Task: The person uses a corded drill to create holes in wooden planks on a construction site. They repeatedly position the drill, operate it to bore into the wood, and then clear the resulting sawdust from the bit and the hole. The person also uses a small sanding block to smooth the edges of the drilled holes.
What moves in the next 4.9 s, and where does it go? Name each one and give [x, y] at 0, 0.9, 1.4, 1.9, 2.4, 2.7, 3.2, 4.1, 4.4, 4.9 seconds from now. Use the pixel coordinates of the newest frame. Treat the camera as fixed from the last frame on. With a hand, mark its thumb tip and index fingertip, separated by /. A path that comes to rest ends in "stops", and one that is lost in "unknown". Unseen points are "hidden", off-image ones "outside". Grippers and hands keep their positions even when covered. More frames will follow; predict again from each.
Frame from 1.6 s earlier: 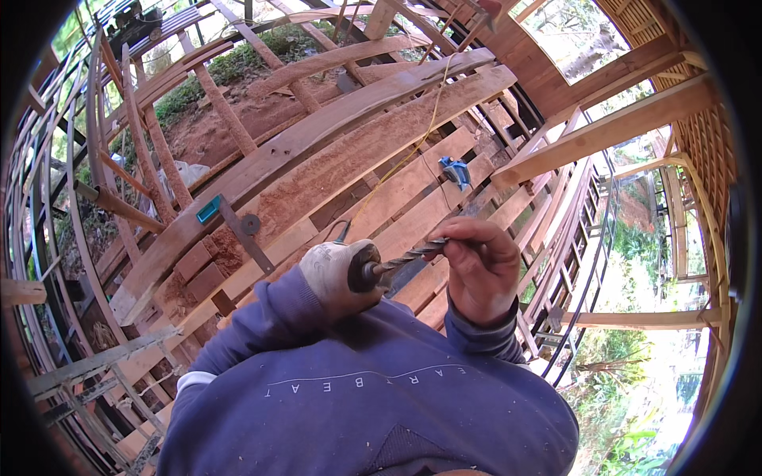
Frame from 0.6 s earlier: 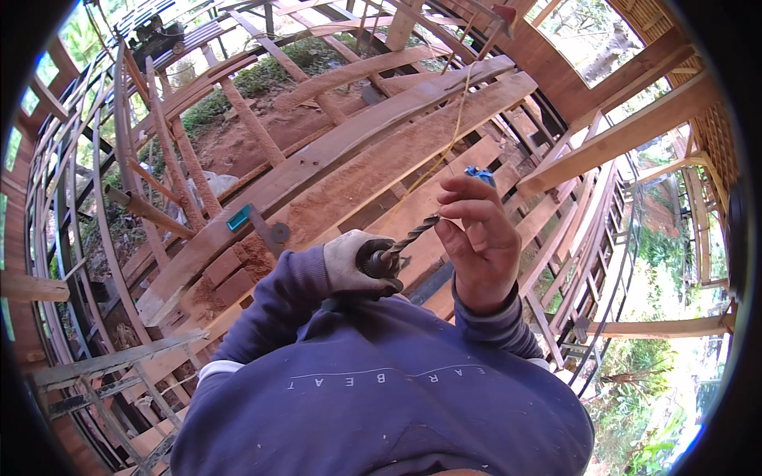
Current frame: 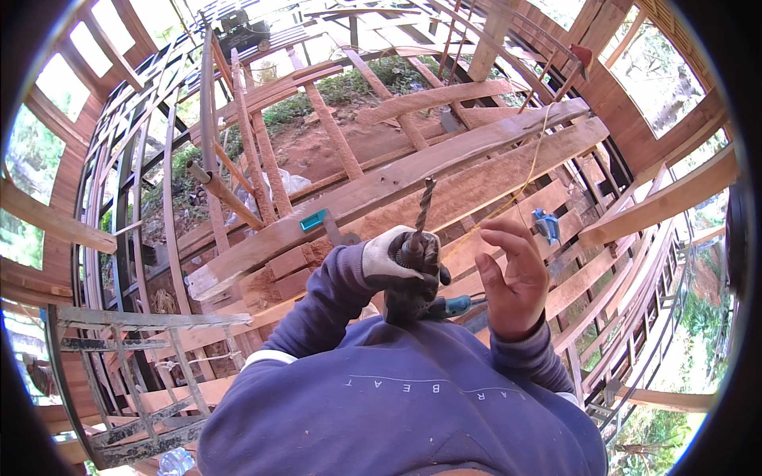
teal corded drill with twist bit: [411, 276] [407, 269] [403, 302] [397, 300] [396, 299] [396, 299] [400, 293] [395, 286] stops
left hand: [430, 286]/[436, 271] [396, 224]/[398, 226] [390, 267]/[390, 272] [386, 267]/[389, 272] [387, 269]/[387, 273] [388, 271]/[388, 274] [389, 267]/[391, 270] [382, 260]/[384, 263] [382, 257]/[383, 259] [376, 256]/[379, 261]
right hand: [480, 257]/[486, 235] [414, 312]/[427, 255] [413, 335]/[419, 296] [405, 324]/[411, 291] [405, 320]/[410, 290] [403, 320]/[408, 289] [404, 314]/[411, 283] [404, 304]/[406, 270] [402, 303]/[405, 267] [403, 301]/[402, 265]

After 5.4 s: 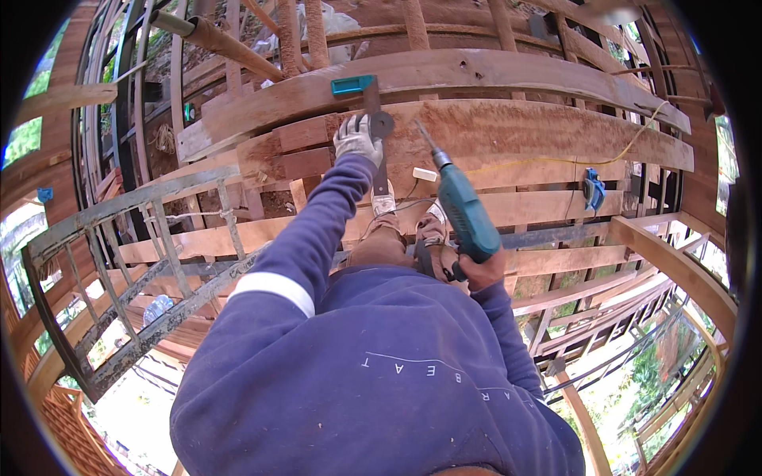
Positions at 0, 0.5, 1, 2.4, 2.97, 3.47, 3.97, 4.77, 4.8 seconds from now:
teal corded drill with twist bit: [464, 209] [483, 235] [463, 222] [454, 220] [449, 219] stops
dark round abrasive disc: [381, 124] [415, 134] stops
left hand: [380, 139]/[366, 118] [410, 148]/[419, 120] [447, 167]/[458, 182] [460, 177]/[460, 179] [453, 174]/[453, 177] [452, 175]/[450, 178] [452, 176]/[450, 178] [447, 173]/[447, 177] [445, 172]/[445, 177]
right hand: [463, 251]/[470, 224] [479, 276]/[486, 254] [459, 259]/[482, 229] [445, 253]/[476, 223] [444, 251]/[473, 222] [441, 253]/[468, 222] stops

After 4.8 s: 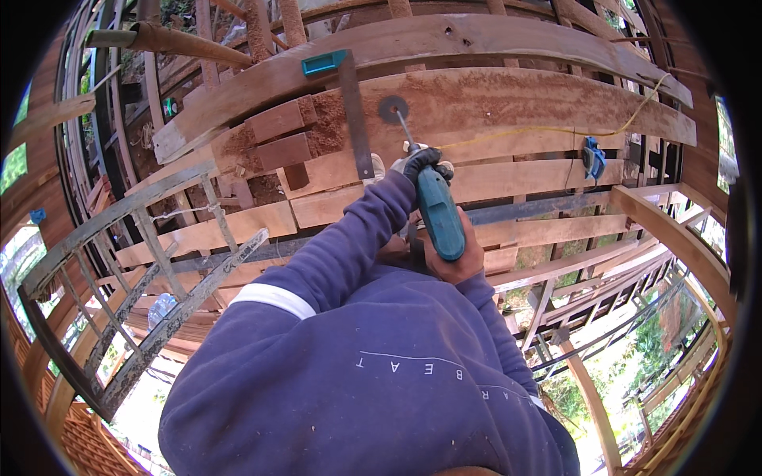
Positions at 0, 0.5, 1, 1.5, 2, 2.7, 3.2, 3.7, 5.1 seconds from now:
teal corded drill with twist bit: [437, 206] [432, 205] [433, 205] [434, 205] [433, 206] [479, 242] [491, 279] [492, 282] [517, 323]
left hand: [436, 151]/[436, 155] [426, 154]/[432, 159] [428, 151]/[432, 155] [429, 148]/[434, 155] [424, 143]/[433, 156] [517, 217]/[519, 219] [524, 308]/[536, 289] [529, 331]/[542, 305] [522, 347]/[552, 325]
right hand: [433, 245]/[461, 209] [428, 243]/[454, 207] [426, 243]/[454, 209] [430, 243]/[458, 207] [428, 245]/[456, 210] [462, 260]/[504, 252] [476, 269]/[512, 285] [473, 263]/[508, 278] [470, 329]/[489, 291]

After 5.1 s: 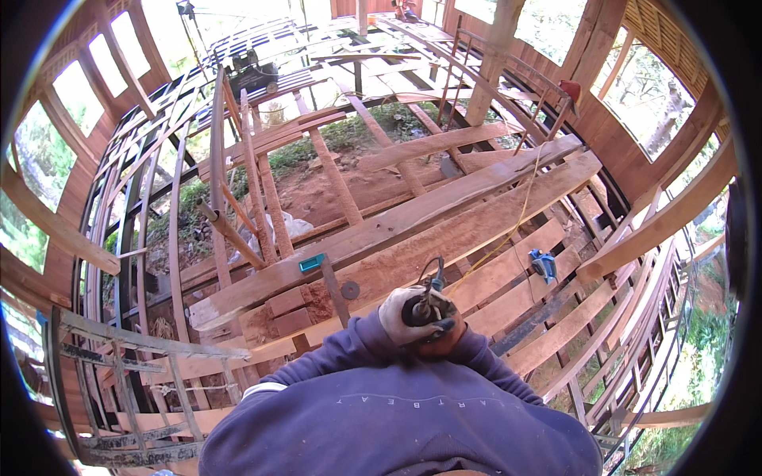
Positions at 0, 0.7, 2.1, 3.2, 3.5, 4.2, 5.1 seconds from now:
teal corded drill with twist bit: [429, 319] [469, 280] [490, 270] [481, 276] [449, 263] [435, 283] [480, 315]
left hand: [437, 326]/[443, 303] [482, 261]/[481, 263] [416, 257]/[466, 243] [391, 251]/[433, 219] [455, 264]/[457, 256] [403, 264]/[425, 269] [351, 297]/[347, 287]
right hand: [412, 345]/[404, 311] [468, 301]/[474, 261] [494, 296]/[474, 263] [495, 296]/[475, 265] [458, 283]/[457, 234] [463, 292]/[449, 270] [486, 337]/[495, 322]

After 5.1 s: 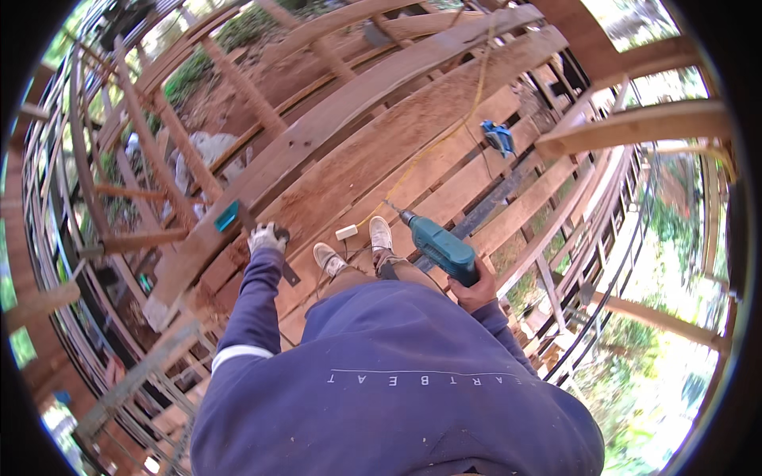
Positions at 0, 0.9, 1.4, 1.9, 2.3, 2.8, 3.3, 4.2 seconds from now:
teal corded drill with twist bit: [441, 248] [440, 157] [403, 136] [393, 143] [389, 145] [392, 140] [385, 139] [385, 133]
dark round abrasive disc: [280, 236] [310, 144] [319, 150] stops
left hand: [284, 237]/[276, 227] [308, 125]/[304, 122] [362, 119]/[383, 121] [364, 121]/[378, 126] [358, 124]/[374, 127] [360, 122]/[373, 124] [347, 120]/[367, 123] [346, 119]/[365, 119]
right hand: [452, 277]/[461, 255] [460, 181]/[460, 165] [430, 158]/[426, 131] [419, 165]/[410, 130] [418, 164]/[404, 131] [412, 157]/[403, 124] [410, 157]/[398, 124] [413, 145]/[392, 113]

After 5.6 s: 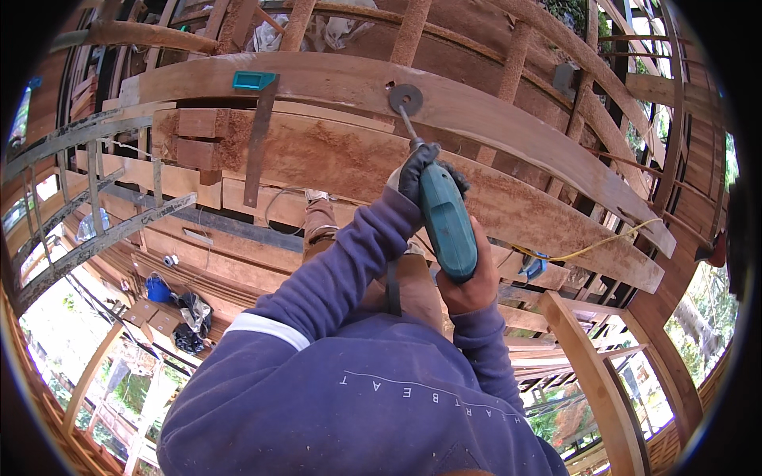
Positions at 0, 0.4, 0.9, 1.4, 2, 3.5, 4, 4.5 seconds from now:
teal corded drill with twist bit: [444, 214] [452, 207] [452, 205] [450, 208] [453, 211] [427, 211] [421, 205] [423, 201]
left hand: [432, 144]/[450, 168] [434, 137]/[452, 159] [434, 137]/[450, 159] [436, 139]/[450, 161] [440, 143]/[453, 165] [426, 143]/[428, 157] [410, 133]/[419, 151] [404, 129]/[417, 146]
right hand: [449, 263]/[476, 216] [456, 257]/[481, 204] [456, 255]/[480, 204] [450, 255]/[478, 209] [452, 259]/[481, 213] [428, 256]/[457, 211] [431, 255]/[449, 205] [432, 252]/[449, 199]

